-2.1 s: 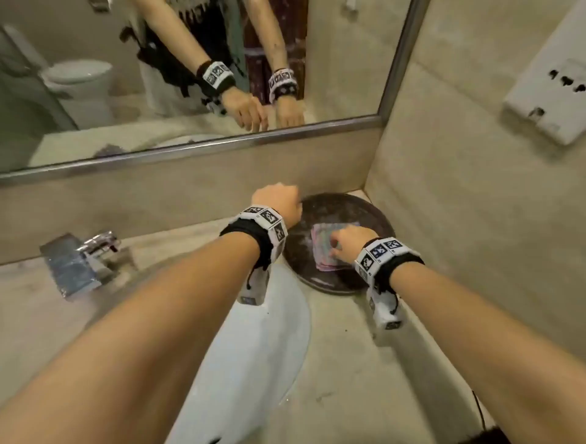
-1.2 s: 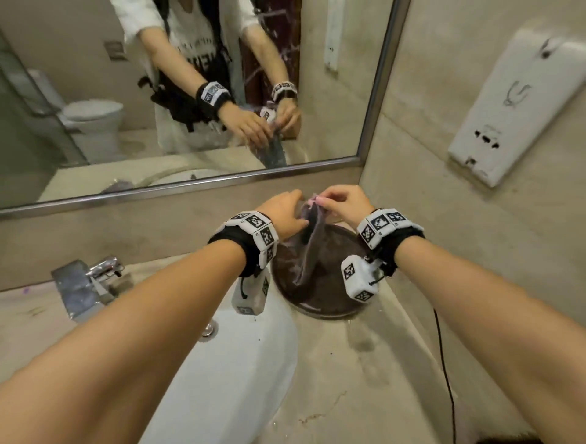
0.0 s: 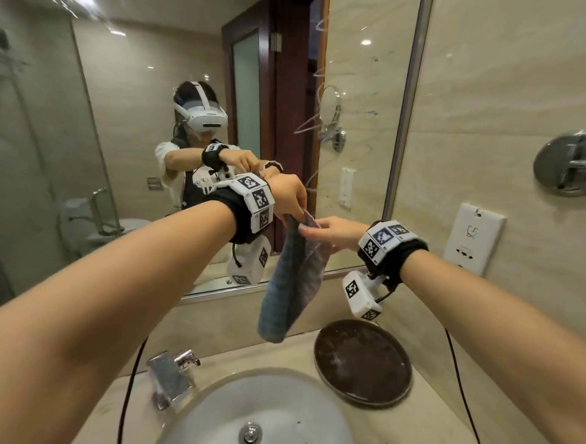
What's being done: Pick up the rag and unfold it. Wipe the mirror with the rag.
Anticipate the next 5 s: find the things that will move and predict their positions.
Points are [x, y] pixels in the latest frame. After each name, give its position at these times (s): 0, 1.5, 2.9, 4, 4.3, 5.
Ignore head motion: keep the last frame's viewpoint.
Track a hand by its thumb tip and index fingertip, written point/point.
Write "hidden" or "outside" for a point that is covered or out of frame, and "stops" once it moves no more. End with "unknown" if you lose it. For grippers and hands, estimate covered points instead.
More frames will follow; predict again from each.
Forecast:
pink and grey striped rag: [293, 277] [358, 64] [351, 42] [336, 71] [331, 66] [326, 84]
left hand: [306, 218]/[304, 214] [291, 71]/[295, 48] [280, 83]/[285, 64] [285, 97]/[283, 63] [286, 119]/[284, 89] [278, 122]/[280, 95]
right hand: [296, 230]/[298, 239] [383, 2]/[374, 6] [344, 36]/[346, 16] [332, 62]/[326, 34] [328, 70]/[319, 39] [320, 83]/[310, 59]

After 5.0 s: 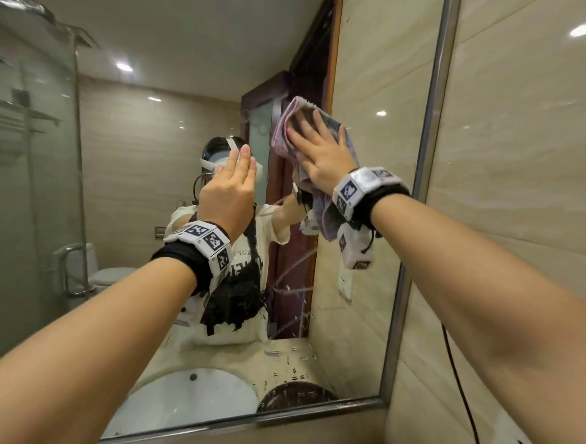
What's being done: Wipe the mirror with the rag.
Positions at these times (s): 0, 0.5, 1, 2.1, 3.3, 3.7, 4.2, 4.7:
pink and grey striped rag: [307, 156] [309, 198] [300, 199] [366, 214] [350, 225] [313, 258] [324, 223] [295, 274]
left hand: [243, 199]/[246, 166] [241, 233]/[232, 196] [262, 257]/[232, 200] [266, 254]/[236, 199] [267, 252]/[244, 206] [266, 254]/[245, 208] [246, 245]/[244, 209] [236, 244]/[243, 207]
right hand: [297, 154]/[285, 125] [294, 204]/[282, 176] [288, 210]/[275, 173] [357, 199]/[387, 172] [335, 230]/[338, 193] [310, 284]/[290, 251] [318, 212]/[316, 174] [303, 287]/[270, 259]

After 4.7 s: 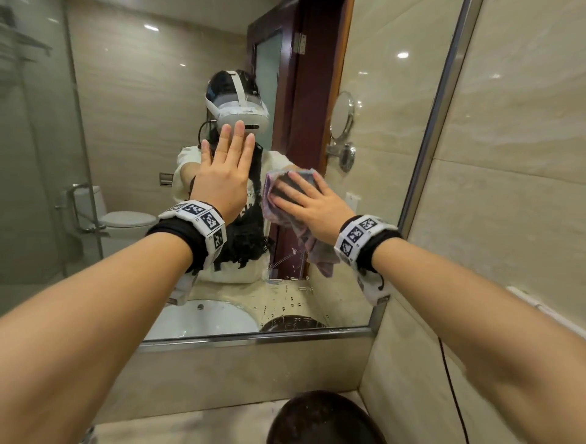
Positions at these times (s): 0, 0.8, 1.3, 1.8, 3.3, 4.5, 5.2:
pink and grey striped rag: [298, 209] [303, 227] [347, 227] [311, 223] [300, 276] [337, 314] [285, 345]
left hand: [239, 174]/[247, 136] [249, 221]/[240, 178] [250, 221]/[240, 177] [251, 221]/[240, 178] [250, 223]/[241, 186] [235, 313]/[250, 277] [239, 324]/[253, 290]
right hand: [304, 223]/[273, 193] [299, 232]/[290, 201] [355, 210]/[382, 221] [296, 232]/[298, 199] [271, 296]/[261, 261] [336, 327]/[351, 298] [290, 352]/[297, 320]

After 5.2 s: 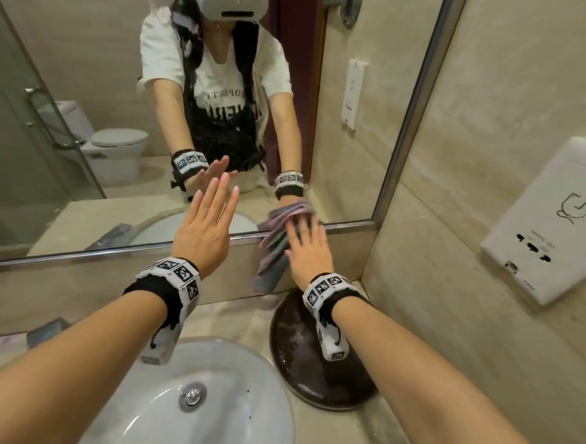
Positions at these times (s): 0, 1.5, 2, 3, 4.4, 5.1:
pink and grey striped rag: [279, 243] [259, 236] [239, 11] outside [231, 32] [209, 144]
left hand: [222, 223]/[232, 184] [190, 214]/[191, 160] [157, 68]/outside outside [116, 9]/outside [98, 205]/[100, 177]
right hand: [286, 249]/[291, 218] [270, 253]/[251, 230] outside outside [221, 69]/outside [204, 146]/[181, 112]

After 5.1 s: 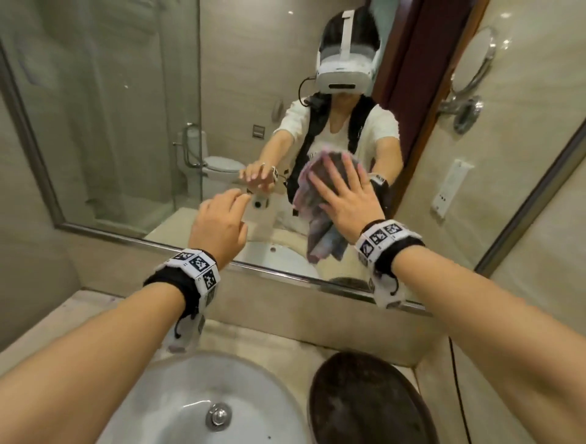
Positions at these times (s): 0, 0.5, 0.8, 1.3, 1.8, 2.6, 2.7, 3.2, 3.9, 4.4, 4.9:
pink and grey striped rag: [325, 203] [283, 266] [249, 235] [187, 243] [163, 162] [152, 188] [158, 149] outside outside outside outside
left hand: [240, 227]/[245, 207] [173, 254]/[181, 235] [132, 243]/[144, 227] [82, 226]/[97, 211] [69, 202]/[83, 186] outside outside outside outside outside outside
right hand: [322, 204]/[313, 175] [282, 294]/[256, 253] [243, 251]/[218, 222] [185, 267]/[159, 229] [161, 161]/[137, 134] [150, 188]/[134, 162] [154, 152]/[142, 117] outside outside outside outside

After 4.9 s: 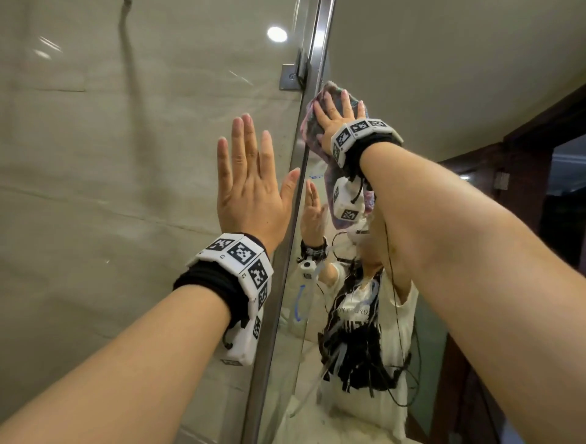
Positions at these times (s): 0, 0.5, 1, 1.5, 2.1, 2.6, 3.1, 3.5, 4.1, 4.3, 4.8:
pink and grey striped rag: [330, 146] [370, 146] [407, 184] [327, 186] [400, 211] [410, 227] [313, 243] [405, 256] [317, 284] [302, 298] [375, 319]
left hand: [297, 162]/[259, 123] [295, 165]/[258, 123] [294, 172]/[260, 128] [294, 180]/[262, 136] [295, 186]/[270, 138] [293, 209]/[270, 163] [288, 224]/[270, 178] [285, 227]/[268, 182] [272, 284]/[256, 240] [269, 300]/[251, 257] [264, 308]/[250, 266]
right hand: [318, 150]/[313, 105] [359, 135]/[365, 99] [387, 170]/[407, 133] [312, 195]/[306, 159] [391, 193]/[400, 159] [414, 210]/[440, 182] [300, 251]/[295, 213] [389, 247]/[396, 213] [304, 306]/[295, 267] [291, 321]/[282, 280] [365, 310]/[361, 275]

